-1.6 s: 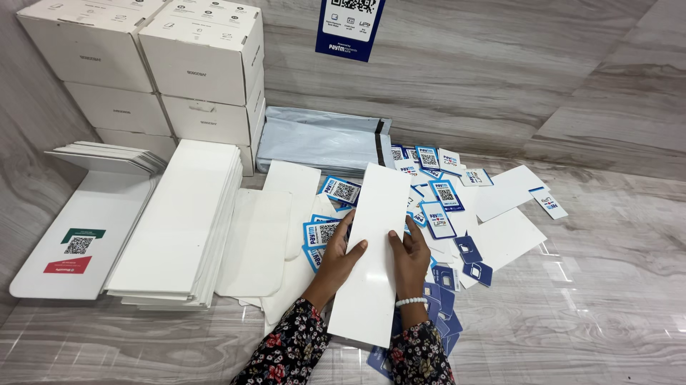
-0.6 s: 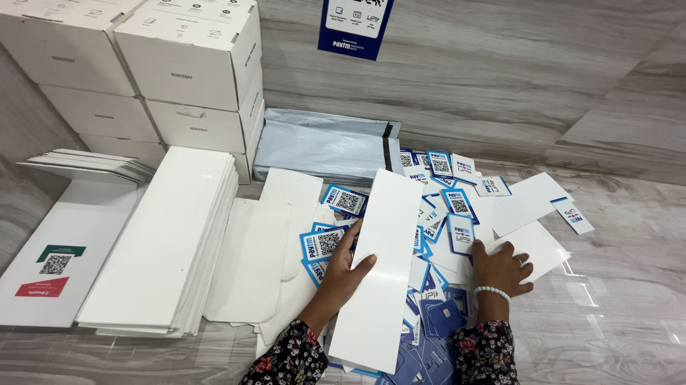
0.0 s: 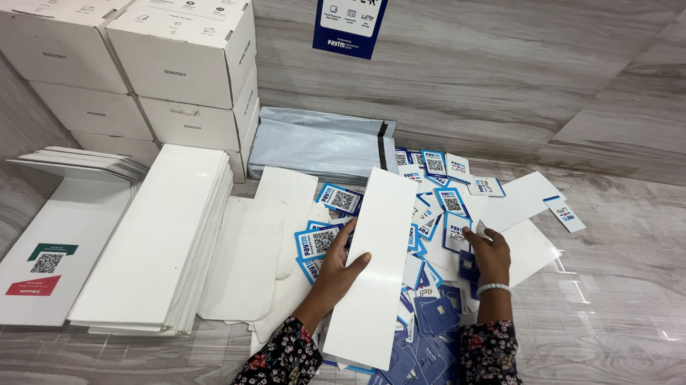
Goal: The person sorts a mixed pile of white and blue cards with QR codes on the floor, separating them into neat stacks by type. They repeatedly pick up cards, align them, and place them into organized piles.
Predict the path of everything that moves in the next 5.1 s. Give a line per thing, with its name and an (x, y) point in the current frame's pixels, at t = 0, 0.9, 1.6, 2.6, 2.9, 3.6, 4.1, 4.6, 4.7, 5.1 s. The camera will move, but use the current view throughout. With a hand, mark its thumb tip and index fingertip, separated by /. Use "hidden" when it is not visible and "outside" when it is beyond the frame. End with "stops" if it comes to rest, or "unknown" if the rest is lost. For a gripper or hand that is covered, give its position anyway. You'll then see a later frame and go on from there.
bundle of long white cards: (372, 267) (369, 266) (369, 262) (406, 192) (400, 207) (377, 190) (371, 195) (385, 196) (384, 193) (374, 184)
pair of long white cards: (466, 230) (568, 194) (380, 240) hidden hidden hidden hidden hidden hidden hidden
blue-edged Paytm UPI card: (457, 232) (543, 217) (401, 254) hidden hidden hidden hidden hidden hidden hidden
left hand: (373, 254)/(359, 220) (369, 254)/(356, 220) (361, 247)/(348, 216) (365, 230)/(350, 183) (366, 230)/(355, 185) (342, 217)/(341, 195) (344, 219)/(318, 177) (345, 220)/(326, 180) (344, 219)/(329, 182) (336, 217)/(335, 201)
right hand: (464, 230)/(488, 233) (561, 223)/(563, 227) (416, 241)/(411, 239) (417, 216)/(425, 190) (404, 223)/(409, 194) (375, 225)/(377, 199) (371, 223)/(380, 191) (375, 222)/(382, 194) (376, 219)/(375, 200) (374, 223)/(369, 214)

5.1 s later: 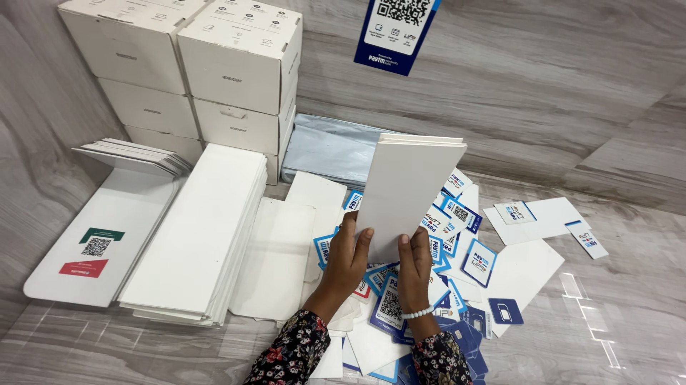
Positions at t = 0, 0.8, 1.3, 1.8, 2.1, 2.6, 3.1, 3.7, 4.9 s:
bundle of long white cards: (405, 198) (353, 211) (225, 244) (208, 227) (196, 223) (190, 221) (191, 219) (188, 229) (188, 229)
long white card: (522, 275) (522, 275) (522, 275) (522, 275) (522, 275) (522, 275) (522, 275) (522, 275) (493, 254)
left hand: (371, 227)/(369, 211) (330, 214)/(344, 209) (351, 228)/(356, 223) (346, 226)/(351, 221) (336, 222)/(342, 212) (335, 220)/(340, 209) (336, 222)/(341, 209) (365, 251)/(363, 222) (378, 262)/(365, 229)
right hand: (405, 236)/(400, 227) (378, 235)/(365, 229) (251, 254)/(247, 253) (225, 254)/(254, 227) (211, 243)/(251, 225) (144, 327)/(194, 221) (145, 315)/(172, 238) (310, 231)/(333, 219) (466, 267)/(499, 271)

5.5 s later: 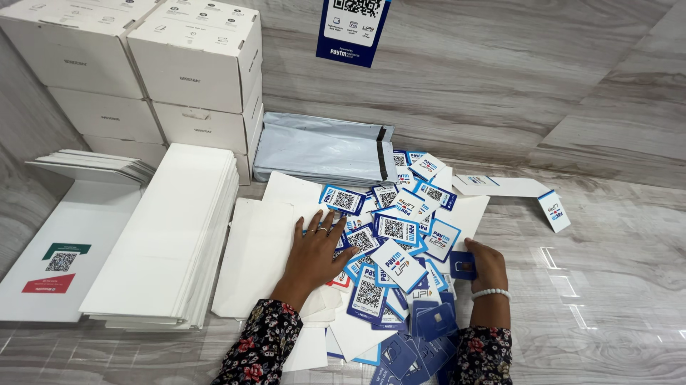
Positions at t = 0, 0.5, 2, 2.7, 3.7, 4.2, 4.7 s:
long white card: (463, 225) (527, 188) (370, 224) (371, 225) (366, 223) (357, 227) (362, 234)
pair of long white cards: hidden hidden hidden (432, 234) (565, 172) (373, 224) hidden
blue Paytm QR card: hidden hidden (502, 271) (547, 293) stops
left hand: (356, 249)/(342, 219) (358, 235)/(351, 214) (348, 236)/(347, 217) stops
right hand: (467, 240)/(465, 244) (535, 217)/(540, 214) (441, 239)/(459, 229) (445, 234)/(443, 237) (544, 223)/(542, 219) (400, 235)/(397, 232) (454, 230)/(447, 228)

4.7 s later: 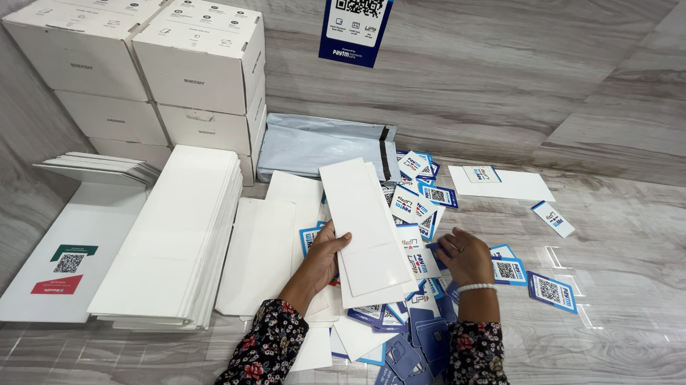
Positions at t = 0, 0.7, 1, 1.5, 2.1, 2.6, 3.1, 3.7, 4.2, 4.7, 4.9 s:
long white card: hidden hidden hidden (421, 216) (427, 228) (425, 221) (466, 215) (365, 243) stops
right hand: (459, 229)/(451, 227) (450, 221)/(430, 223) (440, 220)/(430, 221) (429, 220)/(429, 226) (433, 224)/(440, 242) (437, 217)/(437, 227) (488, 213)/(495, 205) (422, 212)/(421, 203) (465, 211)/(487, 207) (438, 196)/(468, 182) (436, 198)/(464, 188)

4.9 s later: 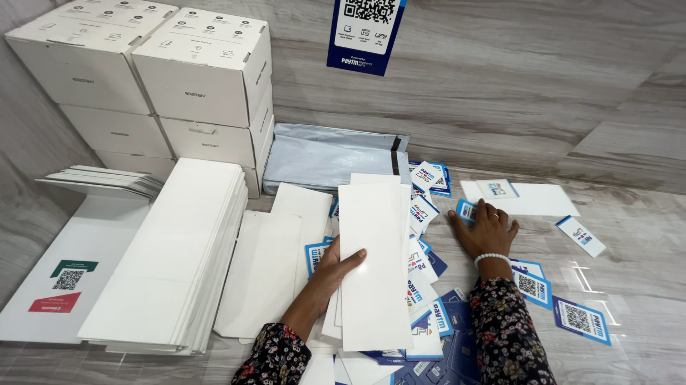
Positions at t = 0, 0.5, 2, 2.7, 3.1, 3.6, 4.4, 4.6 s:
long white card: (520, 198) (506, 227) (501, 222) (496, 225) (487, 224) (495, 222) (495, 214) (487, 216)
small white Paytm UPI card: (497, 189) (497, 189) (497, 189) (497, 189) (447, 240) (474, 255) (479, 265) (479, 265)
right hand: (451, 214)/(482, 203) (484, 271)/(500, 276) (474, 256)/(498, 251) (510, 269)/(506, 270) (447, 265)/(446, 245) (493, 266)/(515, 257) (475, 242)/(523, 246) (485, 240)/(511, 236)

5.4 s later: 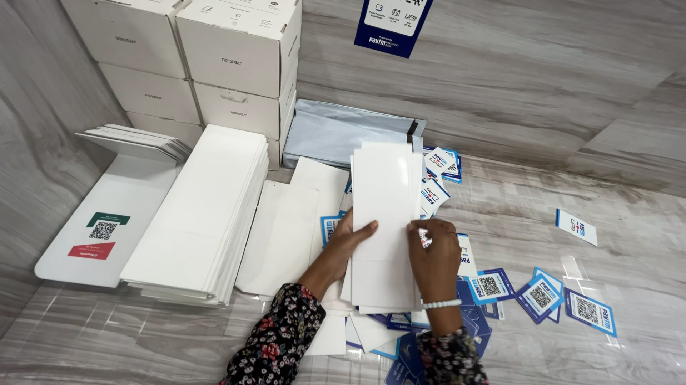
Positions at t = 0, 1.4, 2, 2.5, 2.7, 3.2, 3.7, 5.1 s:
long white card: (384, 227) (330, 204) (359, 212) (393, 217) (429, 208) (451, 254) (458, 253) (334, 256)
long white card: (375, 332) (400, 279) (496, 204) (385, 209) hidden hidden hidden hidden
left hand: (381, 223)/(373, 205) (317, 203)/(322, 188) (355, 210)/(350, 198) (390, 232)/(384, 208) (408, 231)/(410, 210) (434, 254)/(428, 226) (427, 251)/(422, 242) (294, 240)/(300, 221)
right hand: (409, 231)/(419, 225) (397, 281)/(430, 258) (510, 262)/(509, 264) (417, 262)/(442, 238) (432, 268)/(455, 243) (437, 277)/(460, 252) (439, 276)/(451, 250) (356, 250)/(350, 238)

